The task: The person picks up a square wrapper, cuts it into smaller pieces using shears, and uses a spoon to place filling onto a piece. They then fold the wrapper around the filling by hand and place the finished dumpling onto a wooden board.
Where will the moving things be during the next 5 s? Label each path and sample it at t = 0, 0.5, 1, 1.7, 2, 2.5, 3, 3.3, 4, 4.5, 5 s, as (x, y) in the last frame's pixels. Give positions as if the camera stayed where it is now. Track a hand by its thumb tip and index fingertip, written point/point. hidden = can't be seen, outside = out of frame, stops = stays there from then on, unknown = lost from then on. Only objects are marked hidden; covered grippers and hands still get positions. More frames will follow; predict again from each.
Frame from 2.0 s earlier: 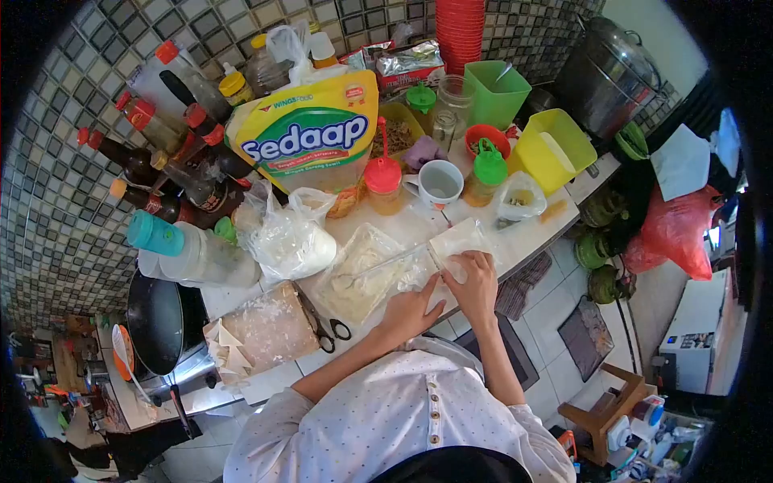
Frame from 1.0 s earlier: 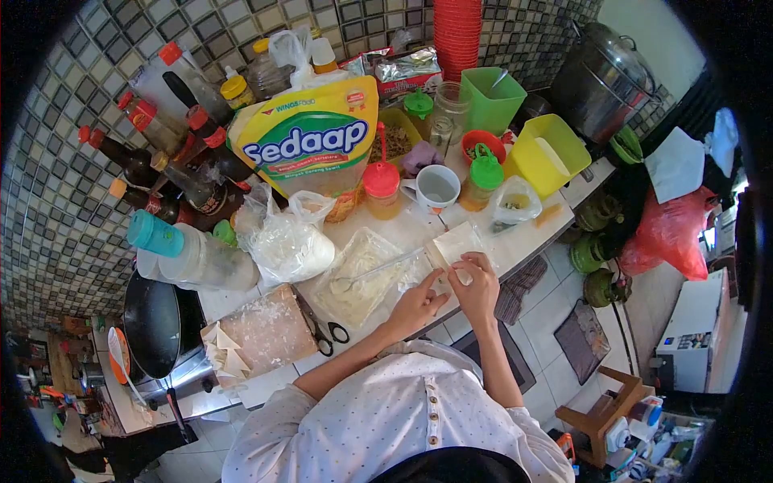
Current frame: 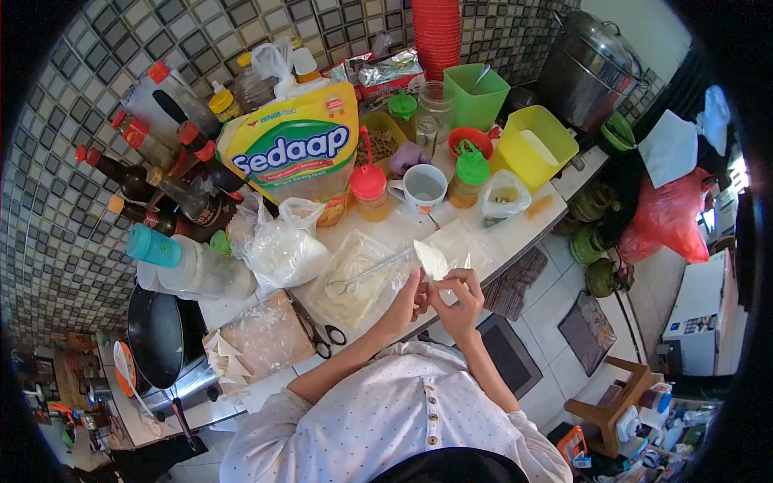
square dough wrapper: (431, 260) (384, 307) (266, 331) (264, 366) (270, 355) (269, 347) (264, 360) (267, 363) (270, 365) (273, 366) (251, 360)
square dough wrapper: hidden hidden (441, 258) (441, 258) (441, 258) (441, 258) (440, 253) (441, 251) (438, 250) (405, 266) (253, 354)
black-handled shears: (318, 332) (318, 332) (318, 332) (342, 367) (344, 367) (337, 357) (352, 354) stops
left hand: (413, 271)/(434, 285) (351, 285)/(407, 277) (231, 319)/(265, 292) (236, 352)/(258, 338) (239, 339)/(261, 331) (243, 341)/(261, 333) (233, 349)/(263, 340) (235, 351)/(266, 343) unknown
right hand: (435, 287)/(440, 285) (386, 346)/(385, 343) (353, 361)/(349, 353) (332, 377)/(340, 369) (335, 381)/(336, 360) (331, 368)/(333, 354) (427, 278)/(428, 270) (425, 274)/(432, 263) (428, 271)/(432, 267) (411, 280)/(413, 277) (267, 385)/(257, 381)

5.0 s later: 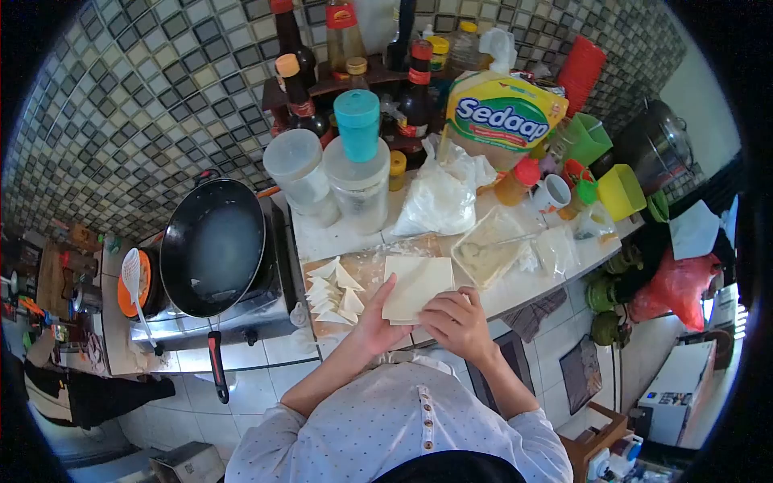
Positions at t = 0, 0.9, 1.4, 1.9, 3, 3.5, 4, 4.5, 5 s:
square dough wrapper: (417, 291) (410, 293) (410, 297) (412, 303) (413, 305) (413, 307) stops
left hand: (390, 276)/(421, 277) (391, 292)/(408, 290) (392, 294)/(408, 290) (388, 297)/(406, 294) (389, 295)/(407, 294) (391, 296)/(409, 297) stops
right hand: (428, 322)/(424, 315) (429, 328)/(418, 322) (429, 330)/(418, 324) (452, 292)/(447, 278) (446, 293)/(451, 278) (448, 295)/(452, 278) (450, 295)/(453, 281) stops

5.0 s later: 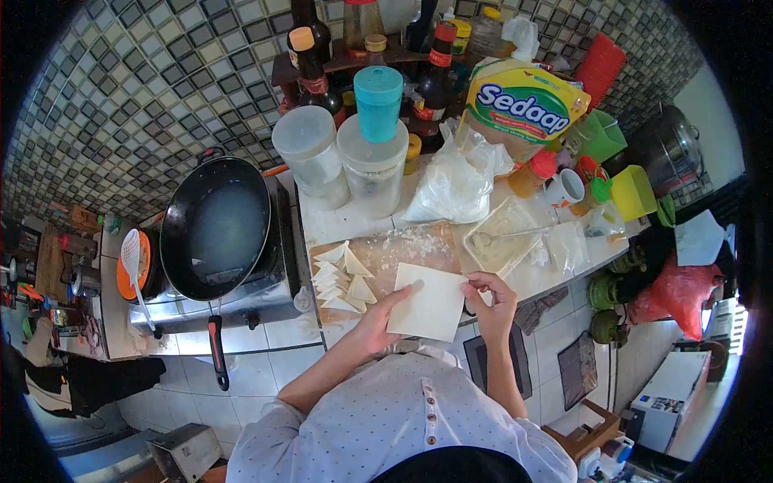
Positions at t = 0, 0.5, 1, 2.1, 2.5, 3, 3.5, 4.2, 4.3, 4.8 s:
left hand: (407, 287)/(424, 285) (408, 285)/(424, 284) (409, 286)/(424, 285) (412, 288)/(424, 290) (412, 288)/(422, 293) (397, 278)/(428, 279) (400, 282)/(428, 281) (426, 308)/(434, 311) (427, 313)/(435, 315) (430, 316)/(438, 323)
right hand: (466, 287)/(470, 275) (457, 290)/(465, 277) (460, 286)/(465, 279) (466, 288)/(471, 286) (462, 292)/(469, 286) (471, 280)/(464, 264) (469, 280)/(459, 270) (464, 272)/(462, 266) (463, 270)/(462, 262) (468, 317)/(471, 308)

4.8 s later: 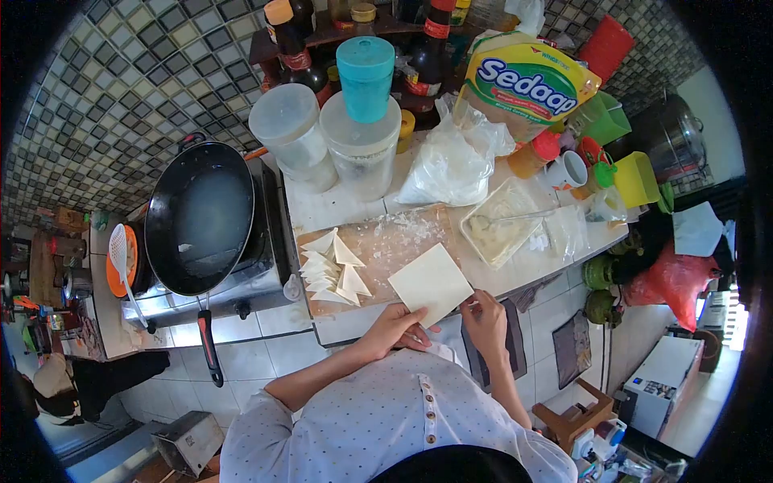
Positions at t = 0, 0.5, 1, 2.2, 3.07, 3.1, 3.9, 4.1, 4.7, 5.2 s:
black-handled shears: (464, 303) (458, 301) (467, 310) (475, 332) (469, 330) (469, 330) (466, 329) stops
right hand: (465, 306)/(468, 297) (460, 308)/(472, 287) (466, 322)/(476, 304) (477, 361)/(475, 340) (471, 359)/(470, 342) (471, 359)/(470, 342) (467, 360)/(466, 341) stops

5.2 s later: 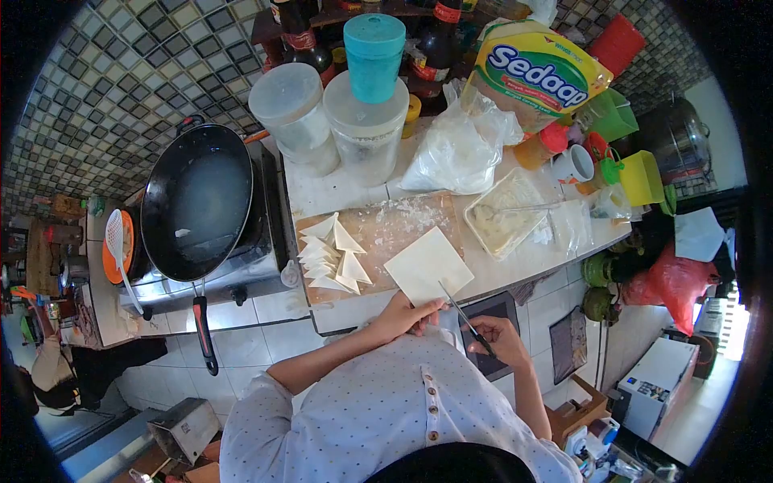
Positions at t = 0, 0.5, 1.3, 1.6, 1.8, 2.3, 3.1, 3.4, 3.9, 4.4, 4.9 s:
square dough wrapper: (429, 268) (427, 270) (428, 273) (429, 272) (430, 273) (430, 274) (429, 275) (427, 279) (416, 279) (411, 281) (407, 280)
black-handled shears: (464, 318) (461, 316) (459, 313) (458, 312) (457, 310) (456, 309) (454, 307) (450, 303) (451, 305) (451, 302) (447, 297)
right hand: (465, 349)/(466, 329) (463, 348)/(464, 327) (459, 345)/(460, 326) (457, 343)/(460, 325) (456, 342)/(459, 323) (453, 336)/(456, 320) (450, 333)/(453, 315) (445, 328)/(451, 314) (441, 318)/(448, 305) stops

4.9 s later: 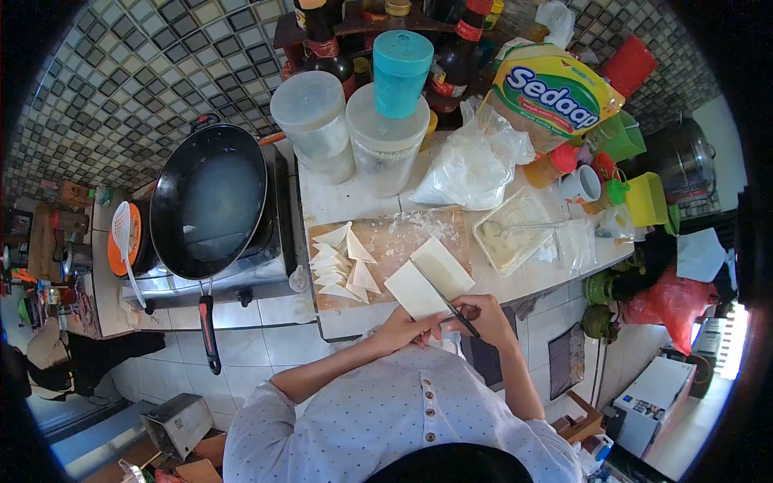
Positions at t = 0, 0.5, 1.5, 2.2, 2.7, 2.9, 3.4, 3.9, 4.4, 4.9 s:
square dough wrapper: (415, 291) (407, 299) (416, 292) (404, 283) (415, 297) (419, 303) (415, 285) (422, 286) (427, 307) (425, 303)
black-handled shears: (454, 310) (487, 307) (472, 296) hidden hidden hidden (483, 306) stops
rectangular half of dough wrapper: (442, 267) (445, 270) (445, 270) (448, 262) (442, 249) (447, 251) (412, 276) hidden hidden hidden
left hand: (440, 315)/(442, 322) (417, 304)/(436, 313) (420, 295)/(434, 283) (413, 279)/(427, 266) (424, 285)/(436, 287) (431, 289)/(444, 294) (408, 260)/(432, 262) (439, 295)/(441, 289) (440, 307)/(452, 306) (436, 305)/(447, 302)
right hand: (445, 328)/(452, 313) (480, 323)/(492, 308) (475, 300)/(483, 282) (470, 280)/(469, 296) (471, 261)/(464, 277) (473, 263)/(466, 282) (431, 309)/(432, 326) (449, 309)/(468, 279) (422, 341)/(420, 279) (421, 344)/(412, 286)

